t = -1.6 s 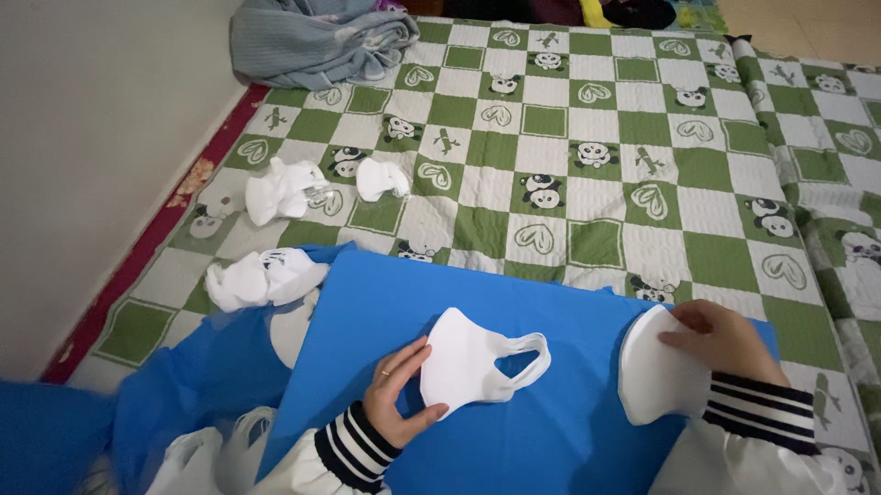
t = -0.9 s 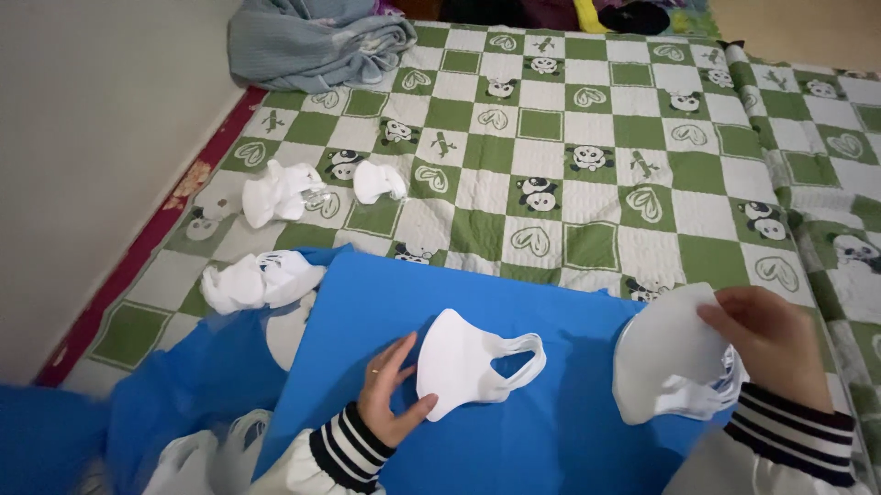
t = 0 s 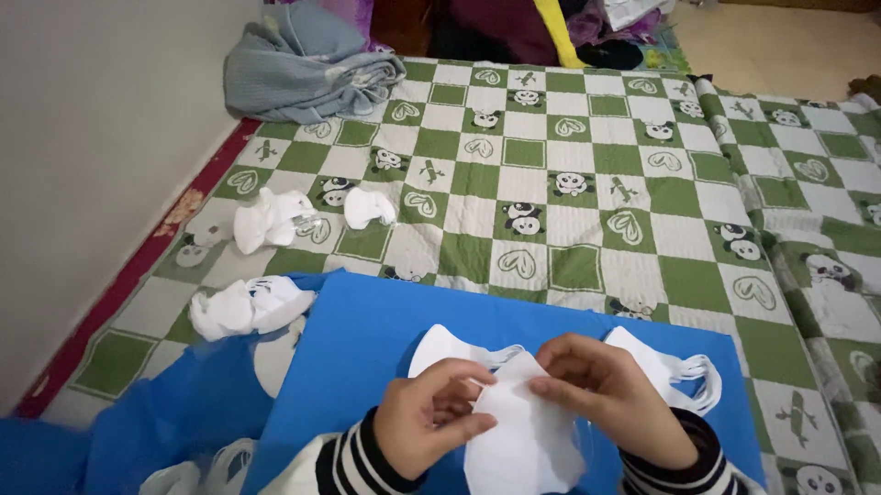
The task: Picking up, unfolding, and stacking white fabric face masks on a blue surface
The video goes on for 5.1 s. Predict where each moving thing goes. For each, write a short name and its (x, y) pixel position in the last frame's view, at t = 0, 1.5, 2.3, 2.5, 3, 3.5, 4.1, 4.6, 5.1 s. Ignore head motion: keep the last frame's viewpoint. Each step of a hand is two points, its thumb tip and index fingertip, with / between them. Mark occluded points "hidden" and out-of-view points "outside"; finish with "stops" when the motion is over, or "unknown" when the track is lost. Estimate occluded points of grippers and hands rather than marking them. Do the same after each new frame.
white fabric face mask: (522, 432) (447, 377) stops
white fabric face mask: (647, 367) (647, 367) (647, 367) (647, 367) (647, 367) (631, 379) (634, 372) (636, 358) (515, 396)
left hand: (493, 418)/(490, 384) (422, 386)/(415, 362) (422, 382)/(425, 343) (423, 376)/(425, 345) (427, 368)/(425, 342) (425, 370)/(424, 341) (425, 368)/(423, 341) (422, 362)/(420, 337) (458, 407)/(465, 364)
right hand: (535, 382)/(536, 372) (520, 357)/(514, 349) (518, 361)/(511, 356) (518, 362)/(512, 359) (618, 340)/(614, 316) (646, 378)/(655, 345) (657, 360)/(665, 355) (667, 347)/(673, 331) (545, 403)/(551, 381)

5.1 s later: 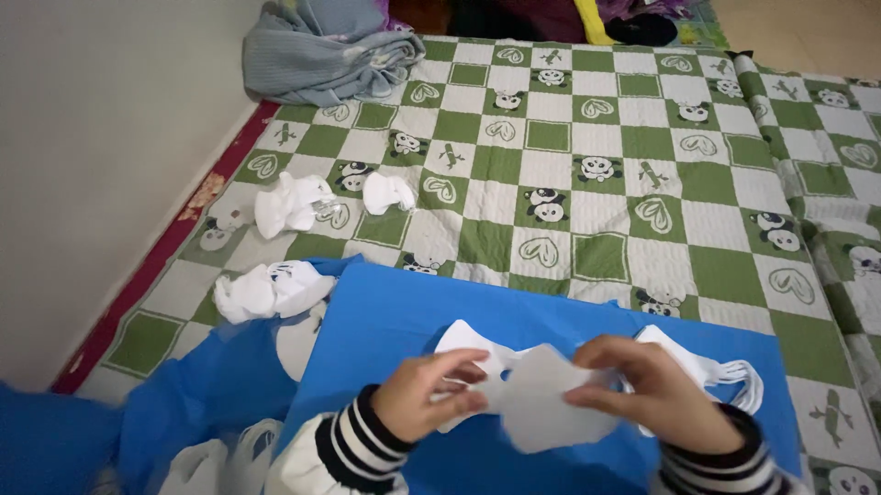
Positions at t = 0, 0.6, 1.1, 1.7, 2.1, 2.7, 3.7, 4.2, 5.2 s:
white fabric face mask: (551, 400) (478, 398) (465, 377) (467, 376) stops
white fabric face mask: (681, 364) (681, 364) (681, 364) (681, 364) (681, 364) (681, 364) (681, 364) (670, 383) (677, 362)
left hand: (482, 401)/(487, 356) (449, 397)/(454, 362) (435, 371)/(438, 338) (432, 375)/(440, 327) (435, 373)/(436, 331) (437, 368)/(436, 334) (445, 355)/(437, 329) stops
right hand: (571, 399)/(578, 376) (544, 395)/(534, 374) (544, 360)/(535, 346) (547, 358)/(540, 334) (545, 358)/(541, 334) (544, 359)/(540, 330) (696, 344)/(699, 328) (668, 367)/(672, 344) (690, 330)/(693, 316)

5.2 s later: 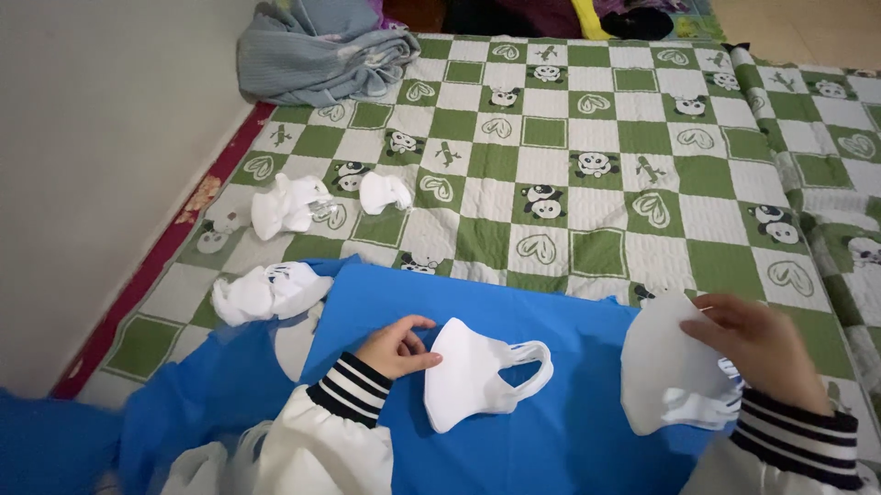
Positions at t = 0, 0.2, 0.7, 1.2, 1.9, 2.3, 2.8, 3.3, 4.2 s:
white fabric face mask: (670, 357) (651, 353) (542, 405) (481, 399) (461, 374) (462, 374) (464, 372) stops
left hand: (440, 357)/(433, 326) (437, 354)/(433, 325) (468, 376)/(477, 342) (448, 381)/(451, 377) (425, 357)/(432, 350) (429, 358)/(436, 340) (430, 357)/(437, 336) stops
right hand: (687, 326)/(689, 311) (669, 332)/(670, 314) (552, 377)/(550, 361) (544, 396)/(526, 360) (544, 351)/(540, 335) (542, 350)/(539, 335) (541, 347)/(539, 335) (541, 349)/(537, 334) (577, 343)/(570, 321)

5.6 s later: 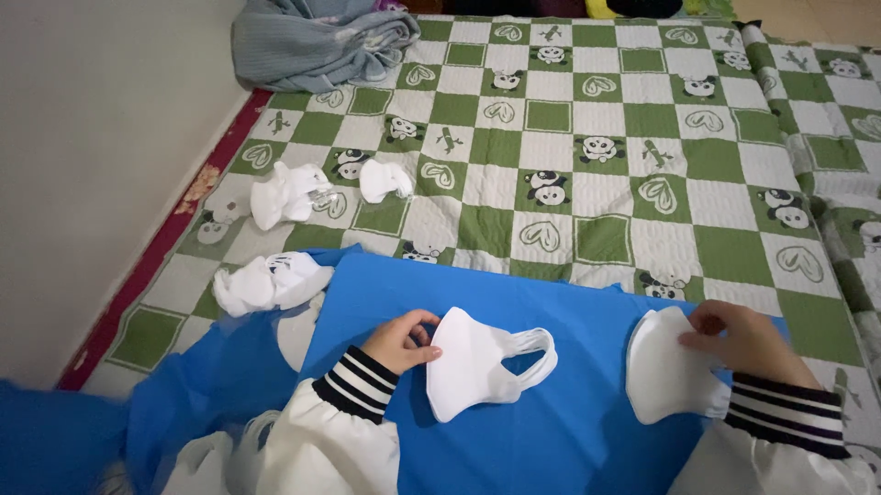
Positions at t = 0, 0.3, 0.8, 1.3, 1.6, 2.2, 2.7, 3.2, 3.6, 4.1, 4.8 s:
white fabric face mask: (669, 364) (670, 362) (673, 355) (687, 346) (655, 359) (542, 412) (470, 369) (462, 366) (461, 364) (461, 363) (463, 356)
left hand: (439, 352)/(439, 325) (440, 351)/(438, 324) (440, 351)/(438, 325) (439, 350)/(438, 322) (438, 335)/(437, 301) (501, 414)/(519, 395) (434, 377)/(456, 343) (430, 374)/(448, 335) (429, 371)/(448, 336) (432, 366)/(447, 331) (434, 365)/(441, 330)
right hand: (684, 340)/(695, 337) (690, 334)/(696, 331) (704, 322)/(705, 319) (723, 314)/(719, 309) (682, 332)/(671, 321) (561, 370)/(555, 369) (560, 361)/(548, 338) (548, 341)/(538, 334) (546, 342)/(535, 317) (545, 347)/(536, 321) (714, 316)/(716, 295)

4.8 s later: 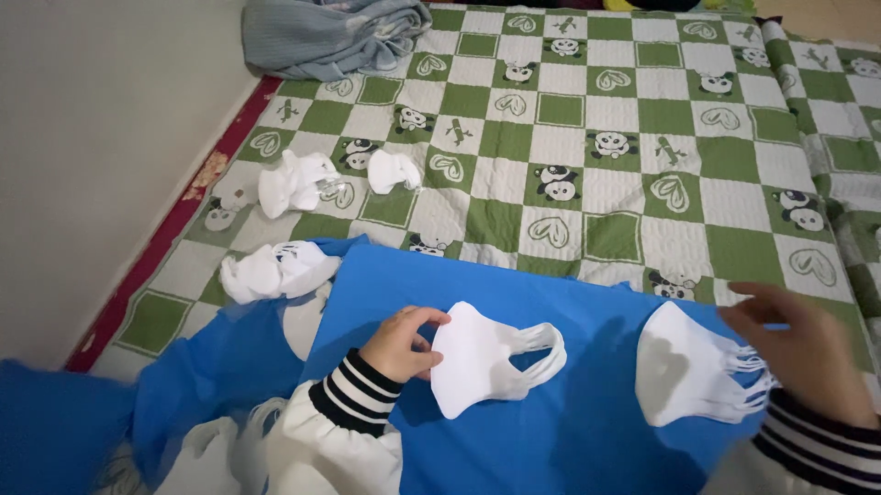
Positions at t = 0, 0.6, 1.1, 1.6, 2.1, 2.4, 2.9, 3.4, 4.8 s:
white fabric face mask: (681, 363) (681, 363) (683, 361) (682, 351) (545, 406) (523, 396) (481, 361) stops
left hand: (440, 358)/(448, 323) (443, 355)/(442, 313) (441, 351)/(445, 320) (443, 325)/(445, 294) (508, 394)/(527, 366) (491, 381)/(500, 362) (453, 350)/(458, 333) (444, 344)/(446, 330) (449, 353)/(445, 320)
right hand: (726, 316)/(730, 295) (688, 338)/(701, 316) (683, 334)/(695, 320) (690, 325)/(698, 318) (558, 374)/(565, 368) (558, 391)/(550, 375) (573, 348)/(558, 339) (562, 336)/(548, 323) (690, 325)/(699, 305)

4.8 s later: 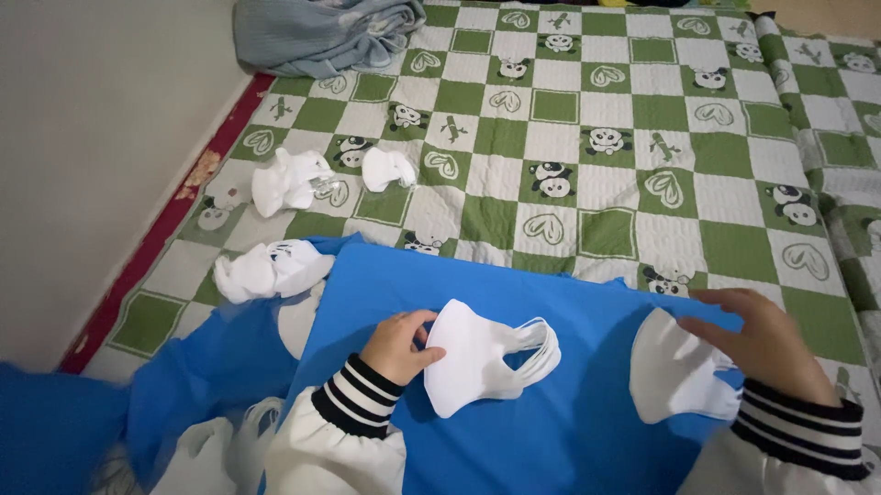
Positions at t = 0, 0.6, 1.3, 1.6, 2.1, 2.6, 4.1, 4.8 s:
white fabric face mask: (674, 366) (672, 363) (666, 365) (666, 367) (664, 363) (668, 358) (464, 361) (466, 357)
left hand: (443, 350)/(439, 317) (445, 349)/(441, 317) (446, 345)/(441, 312) (444, 345)/(441, 312) (445, 344)/(441, 313) (443, 339)/(439, 312) (429, 366)/(434, 345) (437, 363)/(435, 341)
right hand: (682, 320)/(691, 300) (670, 331)/(671, 315) (661, 333)/(663, 323) (665, 334)/(675, 326) (673, 322)/(681, 319) (688, 317)/(683, 317) (558, 342)/(548, 328) (546, 335)/(544, 312)

